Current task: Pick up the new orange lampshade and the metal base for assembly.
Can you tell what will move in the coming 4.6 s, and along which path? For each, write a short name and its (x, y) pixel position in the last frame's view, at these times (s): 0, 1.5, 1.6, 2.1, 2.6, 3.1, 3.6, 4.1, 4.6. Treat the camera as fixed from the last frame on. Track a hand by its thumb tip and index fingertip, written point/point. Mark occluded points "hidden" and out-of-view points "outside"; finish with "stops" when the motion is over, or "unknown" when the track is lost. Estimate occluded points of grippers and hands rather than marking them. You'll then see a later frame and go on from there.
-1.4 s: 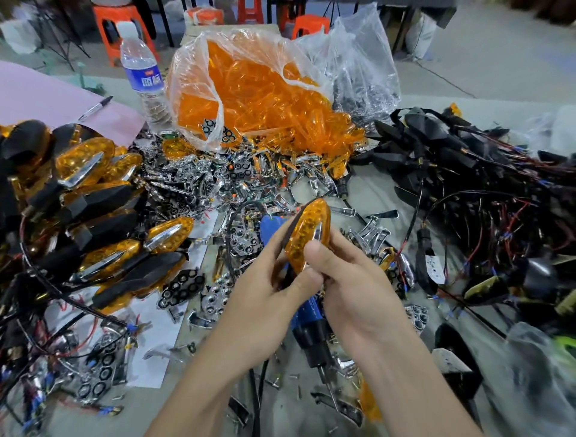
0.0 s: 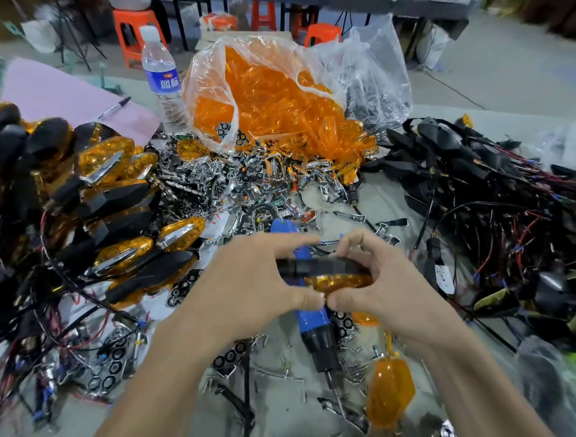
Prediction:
black turn signal lamp with orange lampshade: (328, 273) (304, 260) (308, 259) (313, 267) (293, 263) (272, 266) (234, 260) (246, 250) (205, 268)
left hand: (323, 299)/(325, 230) (322, 237)/(323, 216) (325, 237)/(320, 205) (332, 247)/(329, 214) (301, 245)/(298, 237) (275, 266)/(276, 231) (214, 245)/(243, 232) (255, 280)/(248, 215) (207, 255)/(227, 276)
right hand: (326, 304)/(337, 259) (319, 236)/(297, 222) (320, 233)/(295, 222) (312, 260)/(297, 228) (288, 288)/(284, 253) (292, 301)/(279, 265) (283, 264)/(272, 270) (229, 260)/(240, 241) (288, 315)/(282, 325)

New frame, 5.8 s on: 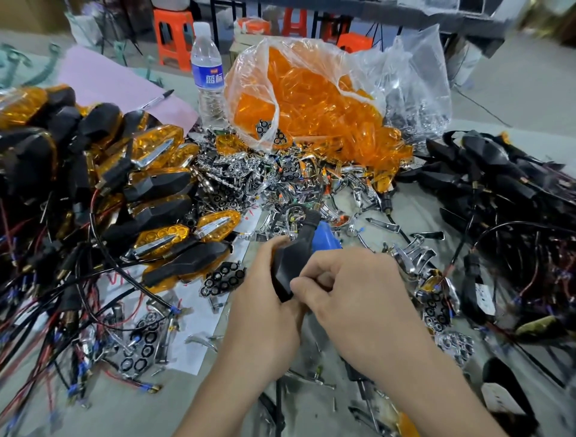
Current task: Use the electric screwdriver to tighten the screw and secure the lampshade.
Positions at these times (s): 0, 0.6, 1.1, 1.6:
black turn signal lamp with orange lampshade: (292, 261) (267, 246) (216, 241) (258, 257)
blue electric screwdriver: (333, 279) (335, 287) (445, 202) (508, 217)
small silver screw: (275, 267) (264, 257) stops
left hand: (299, 300)/(300, 243) (289, 258)/(281, 245) (247, 247)/(229, 235) (273, 264)/(256, 266)
right hand: (289, 277)/(298, 284) (311, 294)/(345, 275) (404, 225)/(423, 202) (428, 237)/(440, 197)

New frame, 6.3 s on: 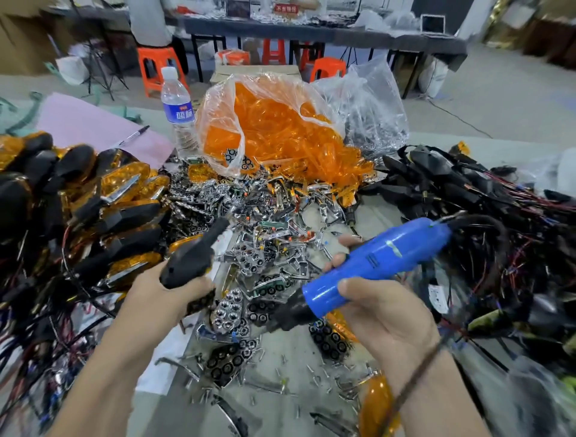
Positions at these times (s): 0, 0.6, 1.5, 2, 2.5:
black turn signal lamp with orange lampshade: (188, 262) (187, 264) (219, 244) (218, 237) (225, 146)
blue electric screwdriver: (360, 273) (319, 280) (285, 259) (285, 259) hidden
left hand: (210, 283)/(196, 284) (175, 268)/(207, 261) (218, 223)/(234, 228) (220, 219)/(228, 222) (172, 234)/(187, 204)
right hand: (326, 293)/(332, 245) (294, 257)/(323, 267) (246, 280)/(256, 289) (251, 270)/(246, 257) (184, 198)/(179, 186)

